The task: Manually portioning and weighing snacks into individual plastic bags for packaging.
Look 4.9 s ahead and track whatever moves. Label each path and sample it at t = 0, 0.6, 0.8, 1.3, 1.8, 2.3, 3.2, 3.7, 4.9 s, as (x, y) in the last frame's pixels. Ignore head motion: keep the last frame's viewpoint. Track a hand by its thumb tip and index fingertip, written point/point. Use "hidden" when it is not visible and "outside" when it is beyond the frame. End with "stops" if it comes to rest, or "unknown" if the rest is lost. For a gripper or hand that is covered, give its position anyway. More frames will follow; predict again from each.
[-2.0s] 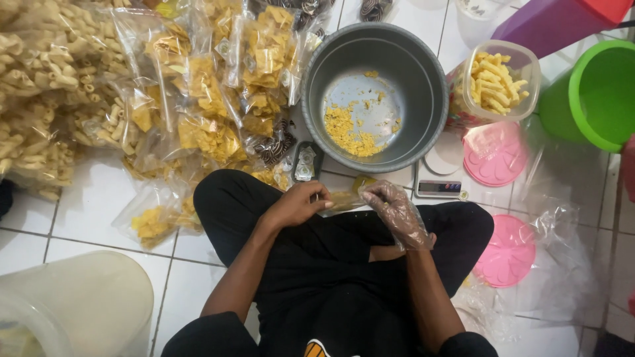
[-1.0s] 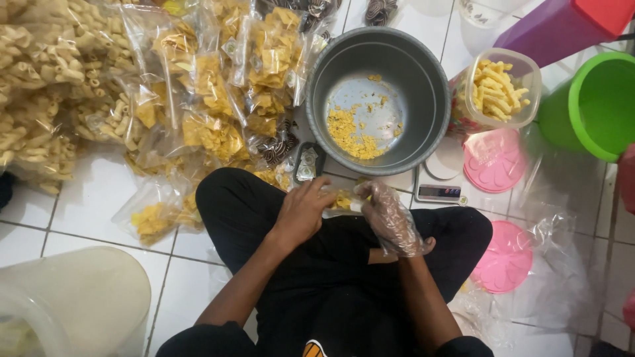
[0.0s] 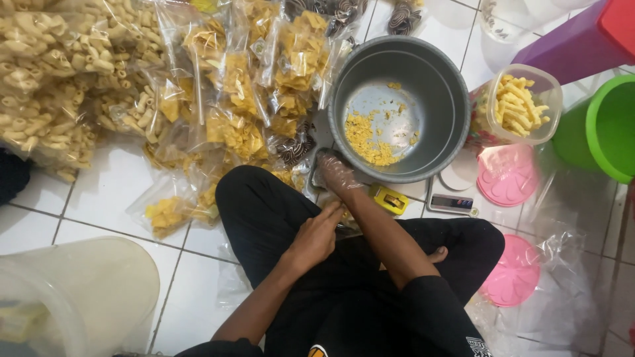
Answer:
clear plastic bag of yellow chips: (342, 216) (351, 214) (349, 212) (364, 217) (371, 222) (377, 226) (372, 223) stops
left hand: (330, 230)/(343, 212) (328, 221)/(343, 202) (331, 218)/(348, 199) (343, 233)/(337, 223) (348, 227)/(346, 226) (355, 228)/(357, 227) (350, 216)/(351, 214) (357, 208)/(355, 200) (356, 211)/(357, 202)
right hand: (321, 160)/(324, 158) (354, 197)/(352, 187) (361, 222)/(362, 223) (380, 237)/(382, 232) (397, 241)/(398, 238) (399, 245)/(400, 240) (401, 227)/(394, 224) (394, 220)/(401, 206) (387, 229)/(391, 227)

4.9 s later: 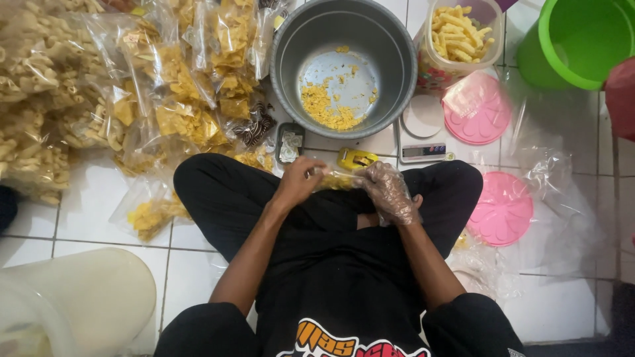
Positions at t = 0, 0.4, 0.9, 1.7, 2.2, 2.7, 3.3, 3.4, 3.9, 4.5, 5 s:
left hand: (323, 174)/(323, 165) (322, 174)/(315, 178) (314, 176)/(312, 172) (318, 181)/(316, 182) (315, 176)/(311, 183) (329, 173)/(328, 167) (350, 162)/(349, 159) (349, 163)/(348, 159) (339, 167)/(338, 164) (326, 156)/(328, 159) (336, 159)/(333, 154)
right hand: (354, 183)/(358, 180) (359, 179)/(360, 182) (361, 179)/(354, 175) (358, 181)/(358, 181) (346, 183)/(348, 177) (346, 188)/(349, 191) (347, 190)/(350, 195) (346, 190)/(350, 195) (348, 189)/(350, 192) stops

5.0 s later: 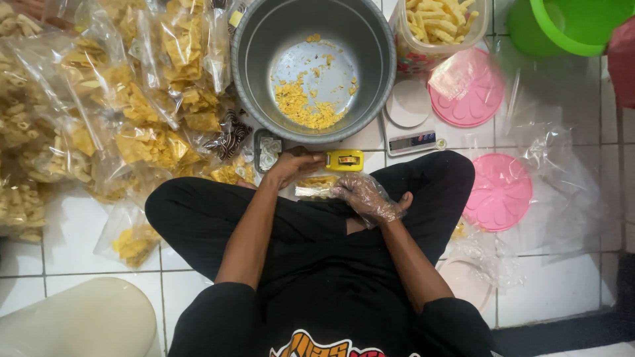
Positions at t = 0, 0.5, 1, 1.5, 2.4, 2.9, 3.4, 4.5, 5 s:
clear plastic bag of yellow chips: (316, 186) (317, 186) (320, 186) (321, 187) (333, 185) (327, 188) stops
left hand: (319, 159)/(316, 154) (320, 163)/(310, 158) (311, 167)/(309, 158) (305, 187)/(304, 178) (325, 192)/(336, 187) (316, 201)/(318, 198) (317, 200)/(328, 187) (321, 187)/(329, 165) (319, 181)/(318, 176)

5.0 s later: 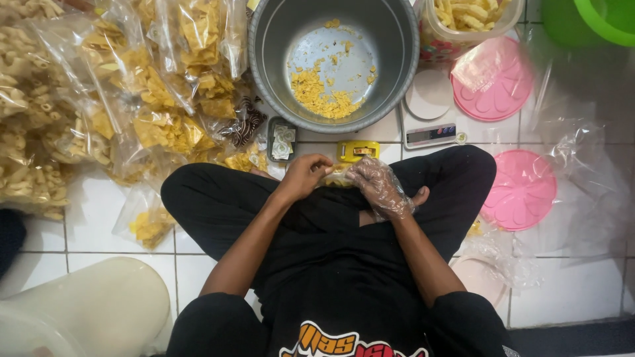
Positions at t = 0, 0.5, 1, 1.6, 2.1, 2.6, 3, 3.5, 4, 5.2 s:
left hand: (331, 172)/(331, 167) (335, 168)/(333, 171) (343, 163)/(341, 170) (336, 170)/(335, 167) (339, 188)/(341, 181) (339, 184)/(338, 173) (336, 180)/(337, 159) (337, 182)/(337, 173) (334, 185)/(335, 168) (334, 177)/(331, 177)
right hand: (348, 175)/(352, 179) (348, 174)/(352, 178) (348, 175)/(352, 179) (349, 180)/(350, 153) (350, 174)/(353, 149) (352, 174)/(353, 151) (351, 172)/(353, 152) (351, 175)/(352, 156) (350, 175)/(351, 156) (333, 178)/(342, 177)

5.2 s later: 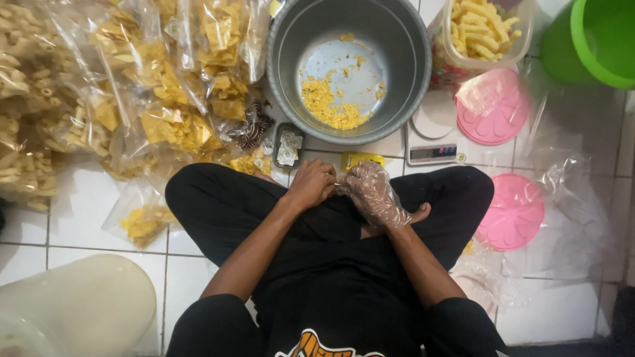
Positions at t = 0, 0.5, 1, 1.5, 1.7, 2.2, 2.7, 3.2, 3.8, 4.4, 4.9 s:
clear plastic bag of yellow chips: (339, 185) (339, 186) (333, 184) (188, 39) (157, 15) (156, 16) stops
grey plastic basin with crumbs: (349, 65) (349, 65) (349, 65) (349, 65) (349, 65) (349, 65) (349, 65) (349, 65) (342, 66) (352, 1) outside
left hand: (334, 188)/(331, 188) (334, 185)/(330, 184) (324, 181)/(323, 183) (156, 48)/(165, 59) (127, 21)/(133, 35) (119, 30)/(111, 41) (148, 23)/(123, 8) (201, 87)/(201, 95) (318, 131)/(309, 136) (323, 66)/(317, 72) (322, 38)/(316, 48)
right hand: (337, 188)/(346, 187) (335, 183)/(347, 188) (338, 181)/(342, 168) (365, 182)/(363, 171) (368, 186)/(363, 176) (377, 186)/(376, 179) (378, 187)/(376, 179) (383, 182)/(382, 169) (390, 174)/(387, 160) (395, 168)/(389, 159) (473, 126)/(469, 114)

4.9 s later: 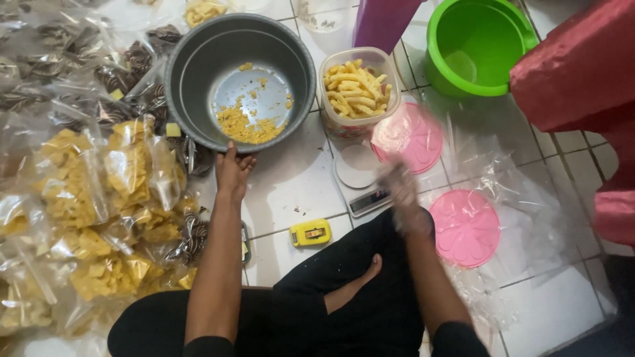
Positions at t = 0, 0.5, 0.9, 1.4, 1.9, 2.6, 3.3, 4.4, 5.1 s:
grey plastic basin with crumbs: (241, 83) (239, 79) (239, 77) (237, 75) (240, 69) stops
green plastic basin: (480, 46) (479, 46) (479, 54) (472, 86) (459, 138) (396, 201) (288, 201) (267, 170) (268, 163)
left hand: (230, 140)/(231, 147) (227, 141)/(231, 149) (227, 139)/(231, 144) (233, 143)/(237, 151) (372, 153)/(361, 145) (332, 225)/(325, 200) (244, 228)/(240, 216) (224, 185)/(215, 185) (334, 75)/(328, 70)
right hand: (391, 170)/(385, 159) (478, 81)/(477, 87) (482, 87)/(477, 93) (463, 129)/(470, 126) (468, 191)/(474, 185) (448, 243)/(443, 219) (335, 212)/(341, 203) (318, 171)/(325, 162) (435, 44)/(436, 50)

